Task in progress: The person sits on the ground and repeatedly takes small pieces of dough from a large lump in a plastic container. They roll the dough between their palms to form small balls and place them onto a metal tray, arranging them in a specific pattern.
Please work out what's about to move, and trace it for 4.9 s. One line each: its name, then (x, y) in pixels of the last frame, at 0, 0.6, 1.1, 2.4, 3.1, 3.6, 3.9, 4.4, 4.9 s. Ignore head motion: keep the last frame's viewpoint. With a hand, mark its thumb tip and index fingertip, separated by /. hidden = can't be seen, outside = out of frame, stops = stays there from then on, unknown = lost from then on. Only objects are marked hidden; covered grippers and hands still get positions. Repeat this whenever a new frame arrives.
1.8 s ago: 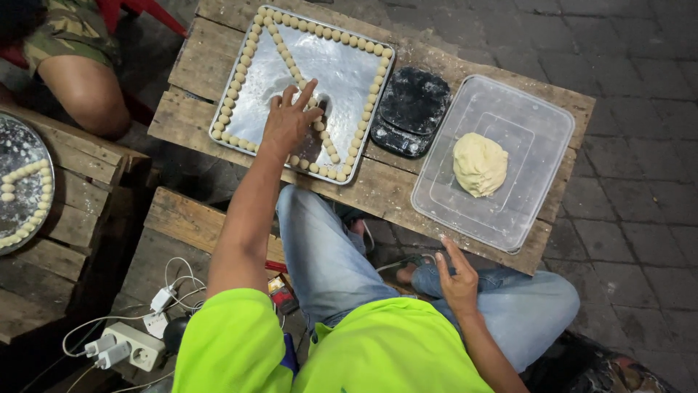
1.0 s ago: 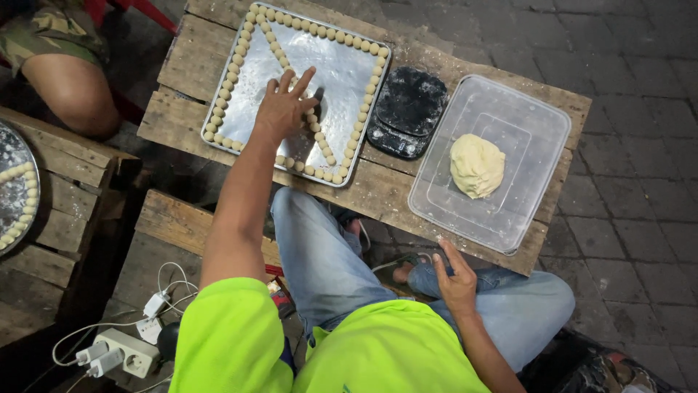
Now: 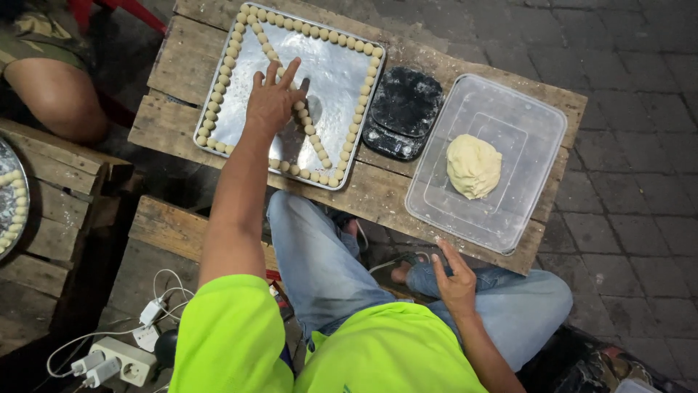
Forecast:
small dough piece rolled into a ball: hidden hidden hidden hidden hidden (469, 207) (462, 217) (437, 200) (415, 105)
left hand: (282, 107)/(300, 103) (262, 100)/(296, 78) (270, 102)/(289, 71) (437, 234)/(440, 214) (443, 223)/(445, 213) (444, 222)/(446, 212) (450, 233)/(449, 215) (441, 201)/(439, 200) (413, 101)/(410, 95)
right hand: (436, 259)/(440, 243) (436, 257)/(440, 242) (437, 256)/(441, 241) (468, 189)/(486, 181) (470, 185)/(483, 180) (462, 205)/(473, 198) (464, 218)/(470, 211) (478, 229)/(463, 225) (460, 250)/(455, 245)

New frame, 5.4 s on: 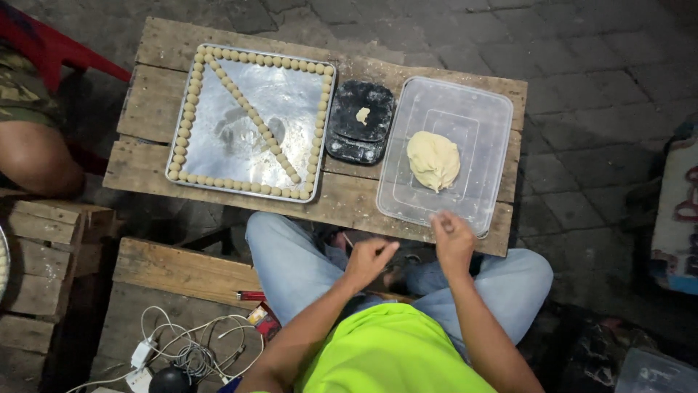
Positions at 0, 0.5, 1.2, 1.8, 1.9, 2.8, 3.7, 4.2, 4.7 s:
small dough piece rolled into a ball: (362, 115) (362, 115) (362, 115) (362, 115) (362, 115) (365, 113) (405, 238) (405, 242) (413, 251)
left hand: (395, 244)/(388, 256) (388, 256)/(380, 263) (398, 226)/(394, 222) (393, 173)/(391, 173) (372, 138)/(370, 137) (360, 105)/(349, 100) (402, 233)/(399, 225) (411, 245)/(410, 253) (409, 240)/(417, 248)
right hand: (432, 217)/(441, 214) (432, 185)/(443, 182) (436, 186)/(443, 181) (430, 192)/(415, 193) (426, 199)/(414, 200) (424, 221)/(413, 223) (412, 237)/(413, 230) (404, 250)/(407, 239) (416, 247)/(412, 230)

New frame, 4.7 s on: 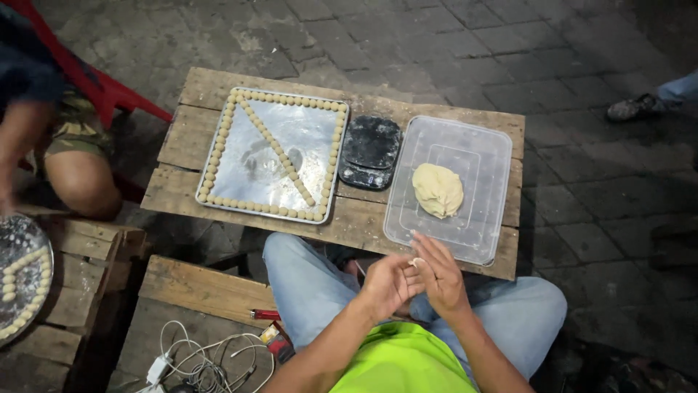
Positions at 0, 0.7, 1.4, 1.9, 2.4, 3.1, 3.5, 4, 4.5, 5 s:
small dough piece rolled into a ball: (416, 263) hidden hidden hidden hidden (325, 222) (312, 204) hidden hidden hidden
left hand: (413, 254)/(420, 261) (417, 258)/(437, 256) (421, 255)/(421, 243) (411, 259)/(410, 245) (411, 248)/(418, 248) (331, 222)/(329, 216) (317, 209)/(313, 202) (306, 214)/(313, 198) (301, 224)/(316, 200) (303, 220)/(313, 192)
right hand: (418, 258)/(414, 242) (416, 261)/(415, 214) (384, 291)/(380, 238) (408, 247)/(409, 217) (396, 266)/(395, 228) (420, 278)/(431, 254) stops

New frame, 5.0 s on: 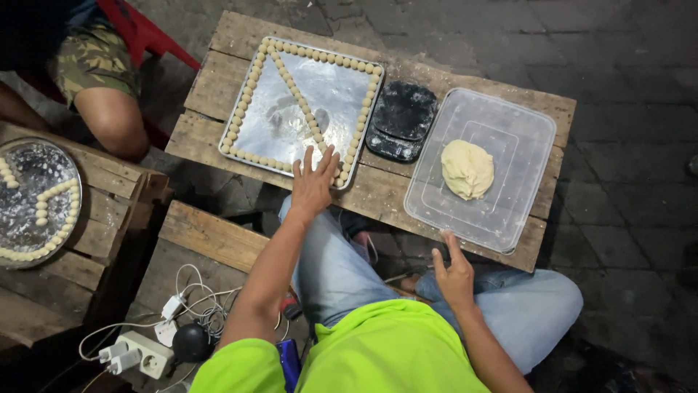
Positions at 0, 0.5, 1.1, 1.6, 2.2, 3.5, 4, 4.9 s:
small dough piece rolled into a ball: hidden hidden hidden hidden hidden (447, 178) (405, 111) (401, 112)
left hand: (323, 183)/(337, 156) (320, 175)/(328, 146) (311, 155)/(320, 125) (359, 180)/(362, 148) (449, 237)/(448, 202) (446, 180)/(448, 173) (405, 108)/(400, 98) (402, 222)/(398, 215)
right hand: (433, 251)/(448, 231) (438, 247)/(452, 228) (458, 237)/(471, 223) (473, 207)/(485, 195) (460, 177)/(466, 170) (466, 196)/(469, 193) (441, 229)/(446, 222) (440, 227)/(444, 225)

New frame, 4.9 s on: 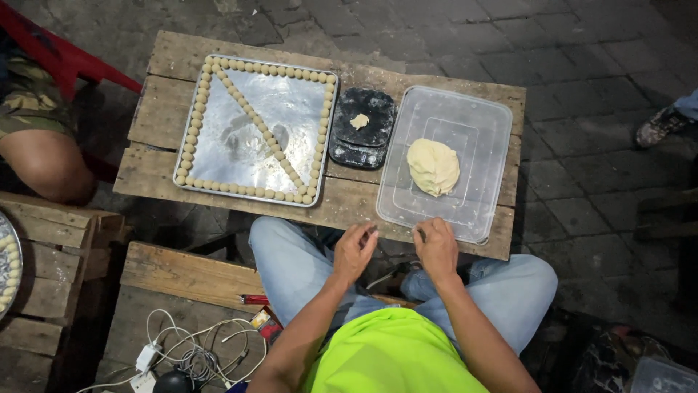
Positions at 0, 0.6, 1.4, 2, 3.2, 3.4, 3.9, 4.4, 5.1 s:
small dough piece rolled into a ball: (359, 121) (359, 121) (390, 148) (402, 187) (361, 124) (361, 124) (361, 124) (364, 123) (391, 255)
left hand: (377, 233)/(372, 226) (349, 126)/(344, 119) (391, 153)/(387, 143) (411, 189)/(409, 181) (394, 263)/(386, 274) (391, 265)/(381, 274) (392, 242)/(386, 249) (359, 125)/(356, 121) (388, 253)/(394, 245)
right hand: (415, 231)/(419, 228) (405, 276)/(403, 269) (421, 220)/(423, 213) (412, 187)/(415, 181) (417, 259)/(412, 251) (410, 265)/(407, 259) (404, 275)/(402, 272) (410, 273)/(408, 267) (395, 260)/(395, 255)

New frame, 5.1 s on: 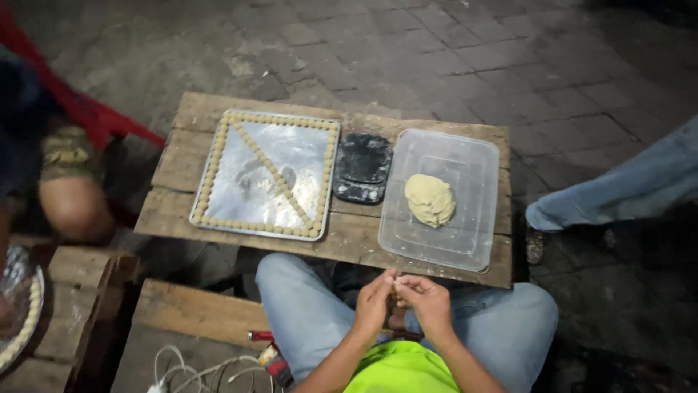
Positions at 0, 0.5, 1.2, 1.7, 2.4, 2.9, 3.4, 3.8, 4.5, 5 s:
small dough piece rolled into a ball: (395, 282) hidden hidden hidden hidden (297, 244) (202, 216) stops
left hand: (391, 279)/(397, 272) (391, 267)/(429, 252) (372, 271)/(392, 245) (362, 251)/(381, 240) (384, 271)/(388, 260) (305, 246)/(303, 238) (211, 213)/(200, 212) (209, 210)/(201, 208) (279, 231)/(269, 205) (412, 257)/(415, 234)
right hand: (399, 286)/(398, 281) (391, 298)/(388, 254) (371, 298)/(362, 263) (356, 297)/(351, 256) (350, 292)/(346, 250) (390, 298)/(385, 276) (406, 297)/(402, 281) (405, 294)/(403, 278) (425, 239)/(431, 232) (426, 221)/(432, 210)

